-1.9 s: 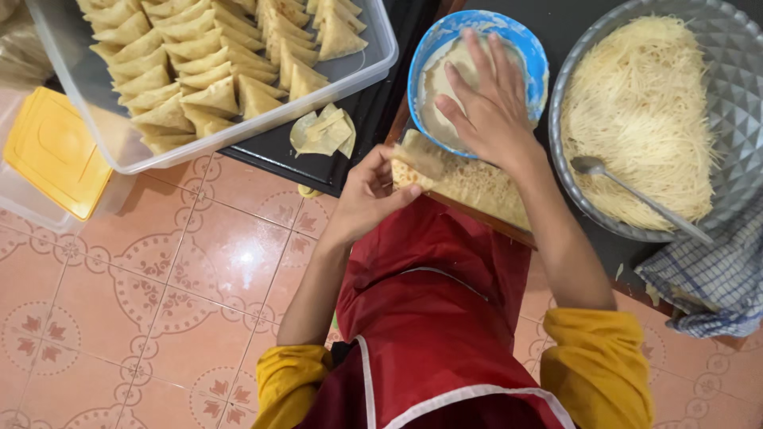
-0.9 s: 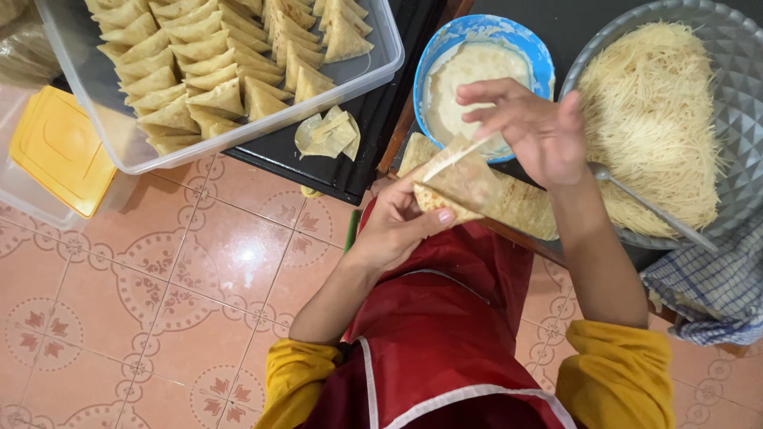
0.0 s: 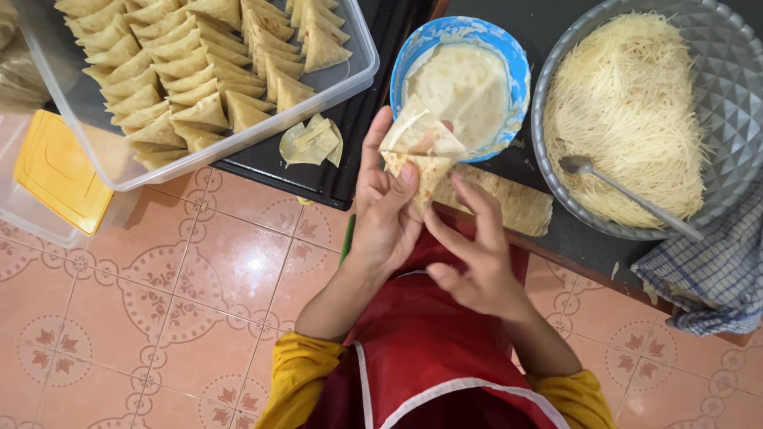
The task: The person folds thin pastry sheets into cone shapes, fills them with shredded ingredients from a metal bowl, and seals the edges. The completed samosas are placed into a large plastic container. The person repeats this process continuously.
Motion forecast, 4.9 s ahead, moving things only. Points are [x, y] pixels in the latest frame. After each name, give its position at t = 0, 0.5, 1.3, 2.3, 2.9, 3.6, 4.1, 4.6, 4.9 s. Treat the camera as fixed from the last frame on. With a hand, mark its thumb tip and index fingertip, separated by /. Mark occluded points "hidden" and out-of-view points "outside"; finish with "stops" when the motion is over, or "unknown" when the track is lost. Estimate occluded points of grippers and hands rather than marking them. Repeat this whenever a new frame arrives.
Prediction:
folded pastry samosa: [420, 161] [457, 173] [473, 189] [475, 196] [474, 192] [223, 13] [237, 18] stops
left hand: [409, 167]/[390, 113] [454, 193]/[463, 167] [472, 206]/[458, 138] [473, 223]/[491, 217] [488, 201]/[475, 149] [208, 10]/[198, 5] [210, 12]/[211, 11] [488, 240]/[496, 229] [532, 249]/[542, 224]
right hand: [435, 262]/[430, 217] [472, 190]/[514, 146] [485, 203]/[544, 169] [512, 211]/[518, 143] [509, 208]/[538, 189] [539, 218]/[555, 203] [548, 217]/[559, 212] [551, 233]/[568, 225] [552, 239]/[578, 221]

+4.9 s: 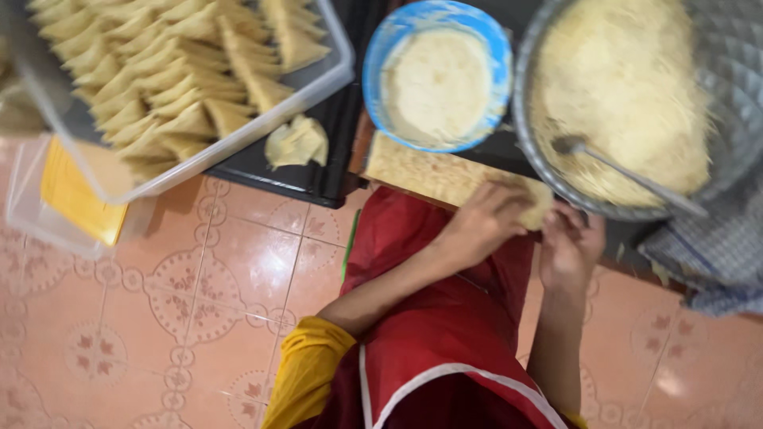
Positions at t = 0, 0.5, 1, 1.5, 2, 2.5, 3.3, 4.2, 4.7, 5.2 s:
thin pastry sheet for a samosa: hidden [476, 178] [496, 209] [353, 171] [284, 176] [359, 201] [510, 258] [527, 202] [518, 200] [508, 235]
left hand: [523, 230]/[531, 203] [456, 194]/[457, 187] [497, 235]/[491, 218] [298, 178]/[300, 180] [253, 175]/[249, 176] [325, 195]/[322, 193] [499, 244]/[504, 237] [494, 189]/[504, 179] [498, 210]/[518, 164] [466, 238]/[482, 223]
right hand: [550, 217]/[577, 196] [535, 208]/[552, 203] [503, 230]/[532, 212] [535, 202]/[540, 198] [533, 231]/[527, 225] [551, 237]/[560, 222] [588, 254]/[607, 220] [562, 206]/[609, 184] [525, 211]/[575, 178] [523, 219]/[528, 204]

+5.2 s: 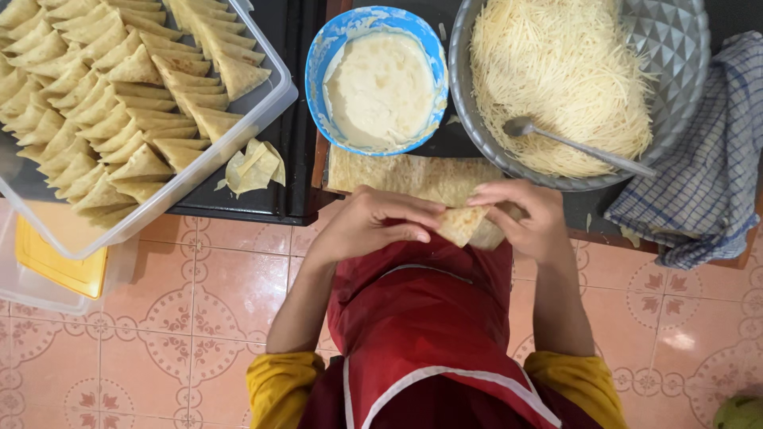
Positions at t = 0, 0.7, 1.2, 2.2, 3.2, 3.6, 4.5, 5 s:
thin pastry sheet for a samosa: [467, 225] [438, 206] [428, 173] [428, 175] [526, 84] [531, 81] [538, 91] [554, 99]
metal spoon: [578, 145] [556, 129] [533, 102] [540, 133] [611, 102] [611, 95] [567, 136] [567, 136]
left hand: [427, 234]/[439, 218] [450, 242]/[448, 198] [443, 205]/[433, 167] [444, 205]/[432, 168] [519, 122]/[508, 62] [534, 120]/[516, 67] [526, 122]/[520, 63] [556, 141]/[558, 89]
right hand: [482, 207]/[482, 192] [605, 171]/[576, 132] [556, 116]/[536, 103] [552, 141]/[551, 129] [644, 117]/[659, 113] [640, 119]/[646, 132] [594, 99]/[627, 60] [579, 117]/[576, 89]

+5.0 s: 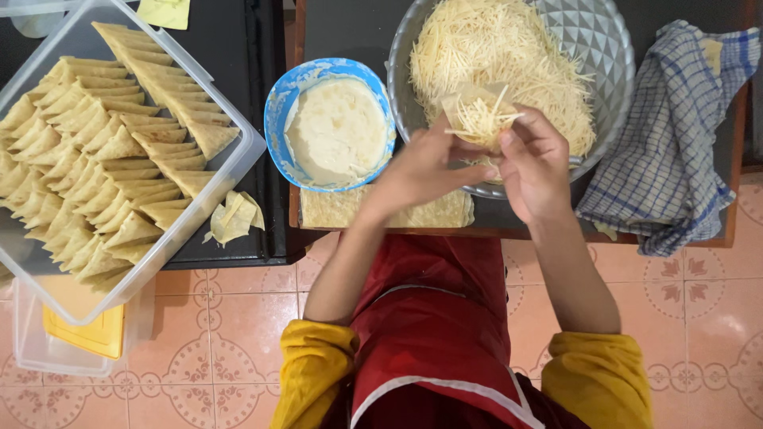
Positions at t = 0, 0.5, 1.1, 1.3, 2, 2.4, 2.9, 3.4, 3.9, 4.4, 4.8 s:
thin pastry sheet for a samosa: [479, 119] [495, 113] [489, 113] [487, 118] [485, 125] [475, 190] [434, 179] [369, 238] [286, 221] [304, 224] [305, 239]
left hand: [489, 157]/[482, 109] [486, 126]/[485, 111] [483, 140]/[484, 121] [481, 150]/[485, 145] [479, 142]/[478, 118] [458, 203]/[466, 191] [433, 210]/[407, 188] [367, 255]/[335, 187] [303, 236]/[279, 199] [315, 236]/[298, 192] [315, 253]/[298, 202]
right hand: [504, 132]/[498, 107] [502, 132]/[509, 103] [501, 128]/[512, 97] [499, 132]/[518, 100] [487, 146]/[539, 100] [505, 160]/[521, 125] [445, 195]/[479, 150] [395, 235]/[389, 218] [320, 157]/[319, 147] [309, 170]/[306, 202] [335, 214]/[301, 218]

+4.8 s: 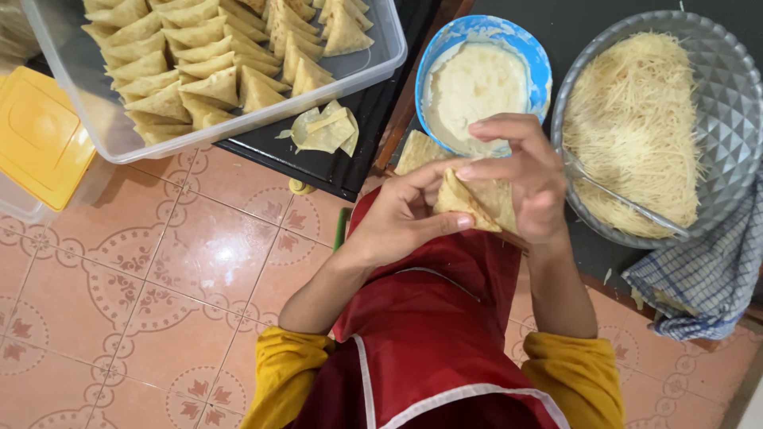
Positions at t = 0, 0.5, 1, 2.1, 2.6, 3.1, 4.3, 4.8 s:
thin pastry sheet for a samosa: [471, 200] [461, 171] [486, 214] [251, 22] hidden hidden outside outside
thin pastry sheet for a samosa: hidden hidden hidden hidden hidden [529, 215] [467, 135] [474, 135]
left hand: [466, 218]/[475, 160] [472, 190]/[463, 133] [475, 216]/[490, 183] [261, 38]/[237, 15] unknown
right hand: [563, 197]/[474, 177] [472, 260]/[451, 223] [509, 205]/[532, 185] [538, 207]/[552, 196] [561, 222]/[577, 214] [551, 224]/[562, 217] [488, 126]/[514, 95] [481, 130]/[524, 82]

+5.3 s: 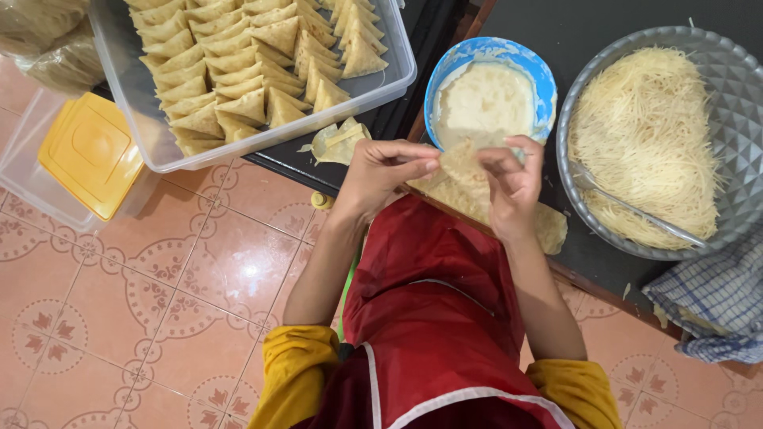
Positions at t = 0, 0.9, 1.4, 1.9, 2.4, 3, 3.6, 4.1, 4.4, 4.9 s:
thin pastry sheet for a samosa: [463, 169] [428, 184] [409, 198] [403, 201] [395, 213] [418, 208] [443, 200] [573, 162] [627, 152] [651, 158]
metal spoon: [634, 209] [634, 209] [634, 209] [632, 207] [634, 174] [634, 225] [615, 205] [636, 209] [739, 204] outside
stack of pastry sheets: [486, 200] [486, 200] [486, 200] [486, 200] [486, 200] [489, 229] [509, 218] stops
left hand: [430, 166]/[433, 153] [393, 195]/[397, 179] [399, 243]/[415, 210] [386, 251]/[409, 211] [379, 266]/[410, 216] [449, 223]/[449, 211] [473, 208]/[473, 199] [566, 187]/[583, 144] [601, 177]/[618, 136] [641, 199]/[659, 137]
right hand: [478, 173]/[505, 139] [438, 166]/[435, 151] [513, 188]/[523, 164] [660, 235]/[674, 204] [645, 208]/[636, 188] [670, 239]/[654, 203] [615, 215]/[632, 198] [642, 222]/[657, 215] [757, 223]/outside outside

